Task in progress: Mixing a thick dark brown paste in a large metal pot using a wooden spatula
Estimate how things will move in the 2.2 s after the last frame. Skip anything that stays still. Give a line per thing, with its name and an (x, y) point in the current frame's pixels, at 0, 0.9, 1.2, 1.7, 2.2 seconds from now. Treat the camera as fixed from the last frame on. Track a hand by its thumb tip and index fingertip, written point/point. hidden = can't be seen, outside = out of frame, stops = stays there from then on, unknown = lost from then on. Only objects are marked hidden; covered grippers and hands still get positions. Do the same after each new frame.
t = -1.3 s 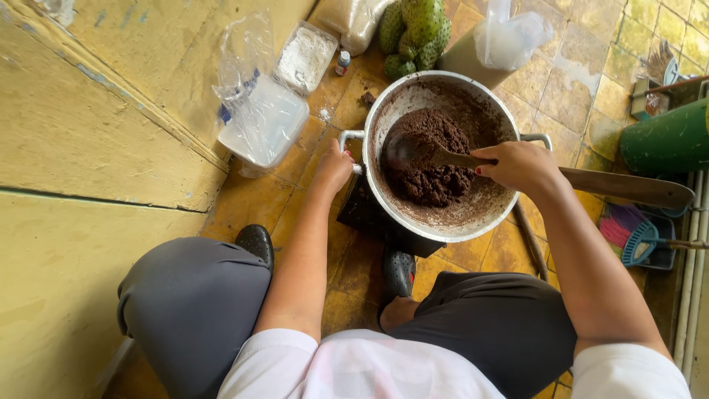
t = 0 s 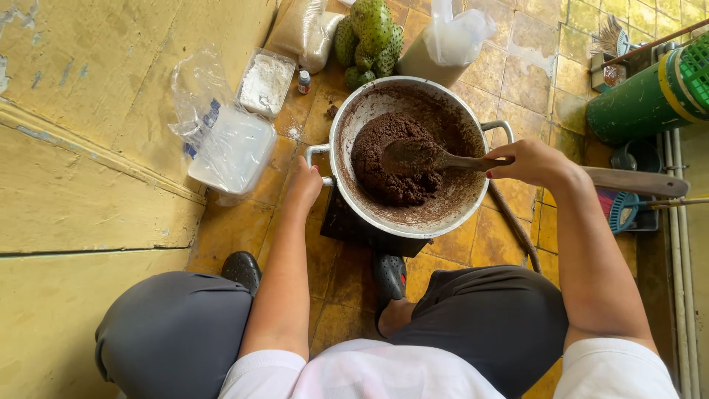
long wooden spatula: (471, 163) (457, 143) (432, 145) (435, 143) (475, 165)
right hand: (487, 175)/(488, 161) (486, 157)/(482, 151) (447, 168)/(444, 153) (456, 167)/(451, 154) (494, 187)/(490, 176)

